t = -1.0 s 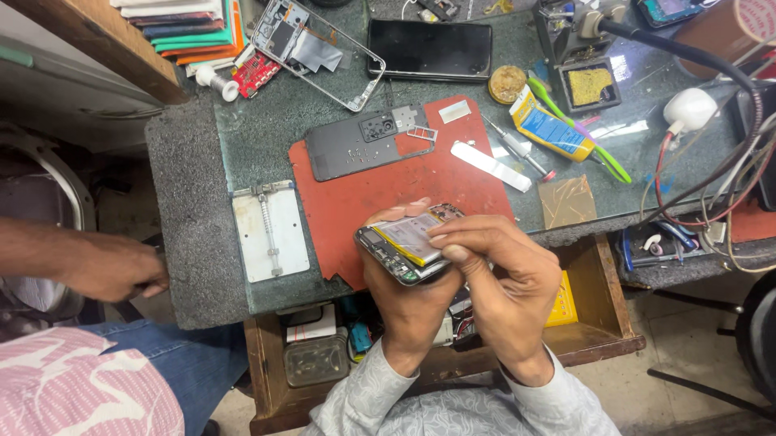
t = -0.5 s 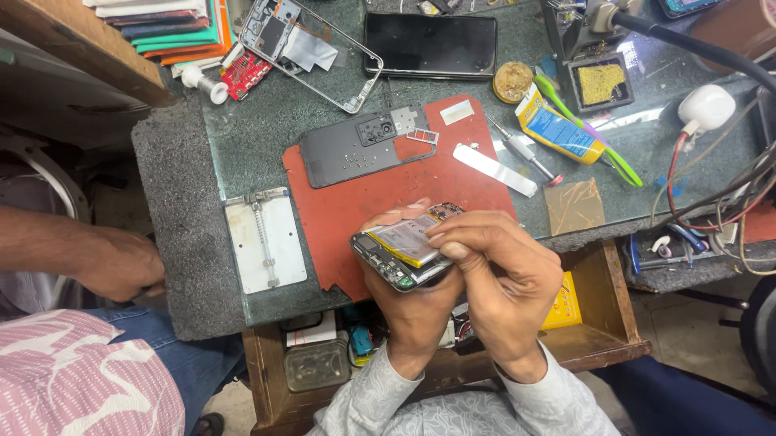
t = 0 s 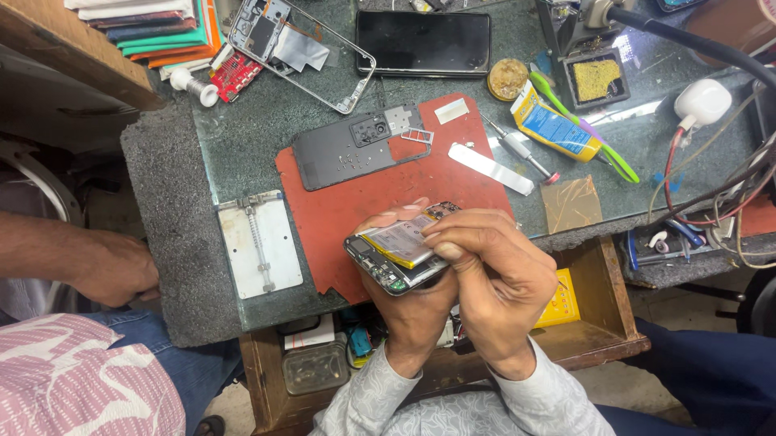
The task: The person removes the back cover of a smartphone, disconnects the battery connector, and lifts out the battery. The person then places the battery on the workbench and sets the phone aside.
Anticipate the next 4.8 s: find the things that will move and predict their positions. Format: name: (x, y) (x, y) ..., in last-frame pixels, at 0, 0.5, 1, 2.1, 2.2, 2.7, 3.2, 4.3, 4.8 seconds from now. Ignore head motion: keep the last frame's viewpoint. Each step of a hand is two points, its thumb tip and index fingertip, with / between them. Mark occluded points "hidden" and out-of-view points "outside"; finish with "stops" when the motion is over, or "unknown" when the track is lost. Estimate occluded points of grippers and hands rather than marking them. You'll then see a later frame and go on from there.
opened smartphone body: (405, 252) (441, 280) (415, 273) (380, 347) (360, 344) (336, 350) (331, 341) (344, 355) (361, 357)
silver phone battery with yellow edges: (405, 241) (441, 225) (460, 223) (450, 360) (425, 286) (234, 136) (240, 146) (242, 152) (240, 154)
left hand: (467, 249)/(394, 220) (492, 288)/(449, 234) (412, 273)/(423, 240) (376, 310)/(401, 287) (354, 315)/(377, 284) (321, 319)/(346, 295) (321, 311)/(352, 295) (337, 324)/(369, 315) (354, 326)/(381, 310)
right hand: (443, 240)/(440, 238) (472, 187)/(460, 184) (475, 208)/(469, 165) (455, 344)/(455, 320) (434, 290)/(436, 264) (212, 140)/(200, 94) (249, 167)/(249, 105) (225, 159)/(243, 128) (273, 180)/(274, 132)

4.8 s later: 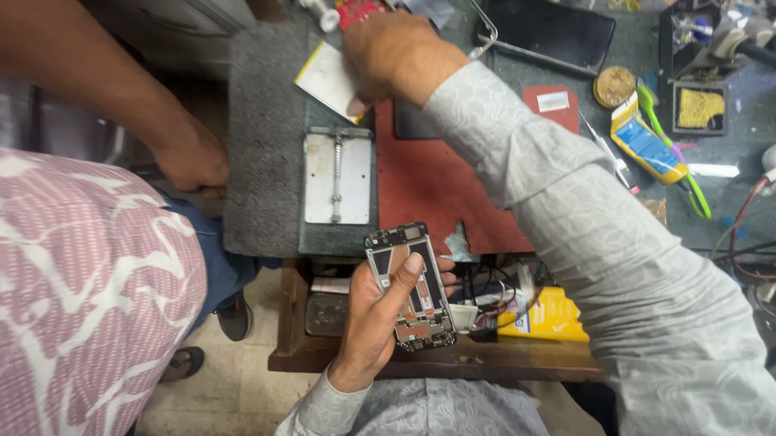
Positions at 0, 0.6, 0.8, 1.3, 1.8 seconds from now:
opened smartphone body: (411, 287) (405, 269) (412, 233) (497, 245) (487, 227)
left hand: (415, 256)/(437, 253) (383, 243)/(410, 223) (383, 230)/(406, 185) (437, 263)/(455, 226) (450, 207)/(447, 165)
right hand: (358, 115)/(372, 71) (426, 154)/(434, 135) (457, 271)/(465, 198) (543, 237)/(568, 187) (620, 122)/(612, 109)

